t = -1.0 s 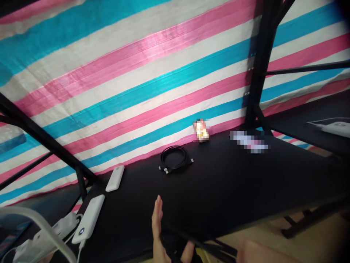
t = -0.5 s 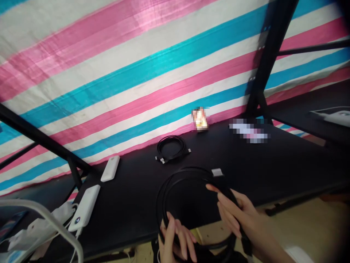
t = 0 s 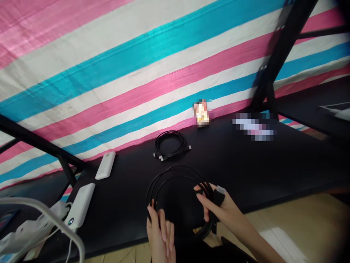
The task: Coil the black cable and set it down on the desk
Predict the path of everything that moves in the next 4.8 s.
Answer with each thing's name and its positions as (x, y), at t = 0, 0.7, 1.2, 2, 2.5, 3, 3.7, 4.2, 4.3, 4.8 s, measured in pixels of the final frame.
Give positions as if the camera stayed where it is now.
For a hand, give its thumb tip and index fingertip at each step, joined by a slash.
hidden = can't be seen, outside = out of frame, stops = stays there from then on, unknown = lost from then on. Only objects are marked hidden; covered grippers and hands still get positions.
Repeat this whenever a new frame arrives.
coiled black cable: (180, 205) (187, 190) (189, 191) (192, 200) (186, 177) (178, 176) (181, 184) (178, 184) (174, 181) (170, 179)
left hand: (151, 204)/(160, 202) (166, 189)/(163, 183) (167, 188)/(164, 182) (174, 190)/(172, 185) (171, 188)/(164, 182) (163, 186)/(164, 184) (165, 172)/(164, 167) (158, 172)/(161, 172) (155, 171)/(159, 171) (152, 171)/(156, 170)
right hand: (196, 191)/(194, 189) (202, 177)/(201, 175) (205, 175)/(201, 166) (191, 173)/(187, 171) (200, 160)/(200, 158) (191, 168)/(189, 163) (190, 170)/(187, 169) (187, 172)/(184, 169) (186, 176)/(182, 175) (189, 174)/(192, 189)

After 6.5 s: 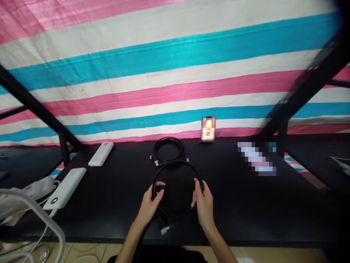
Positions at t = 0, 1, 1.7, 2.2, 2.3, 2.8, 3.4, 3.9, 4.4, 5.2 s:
coiled black cable: (177, 188) (168, 150) (177, 171) (178, 162) (180, 160) (182, 151) (166, 153) (172, 150) stops
left hand: (164, 188)/(164, 184) (156, 153)/(150, 149) (168, 160)/(168, 164) (139, 154)/(149, 155) (140, 155)/(150, 155) (168, 160)/(163, 151) (152, 155)/(156, 162) (162, 158)/(157, 158) (162, 155)/(160, 153) (144, 158)/(149, 159)
right hand: (197, 180)/(194, 179) (182, 149)/(180, 150) (180, 156)/(182, 153) (196, 149)/(193, 155) (200, 147)/(196, 154) (204, 146)/(198, 153) (178, 156)/(178, 157) (181, 154)/(181, 154) (181, 151)/(188, 146) (192, 156)/(189, 150)

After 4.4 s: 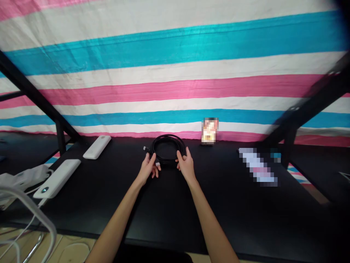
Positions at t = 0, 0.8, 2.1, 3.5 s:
left hand: (157, 153)/(156, 151) (139, 156)/(144, 156) (152, 160)/(155, 171) (152, 159)/(152, 172)
right hand: (178, 151)/(186, 146) (188, 157)/(187, 151) (189, 154)/(188, 155) (191, 156)/(190, 155)

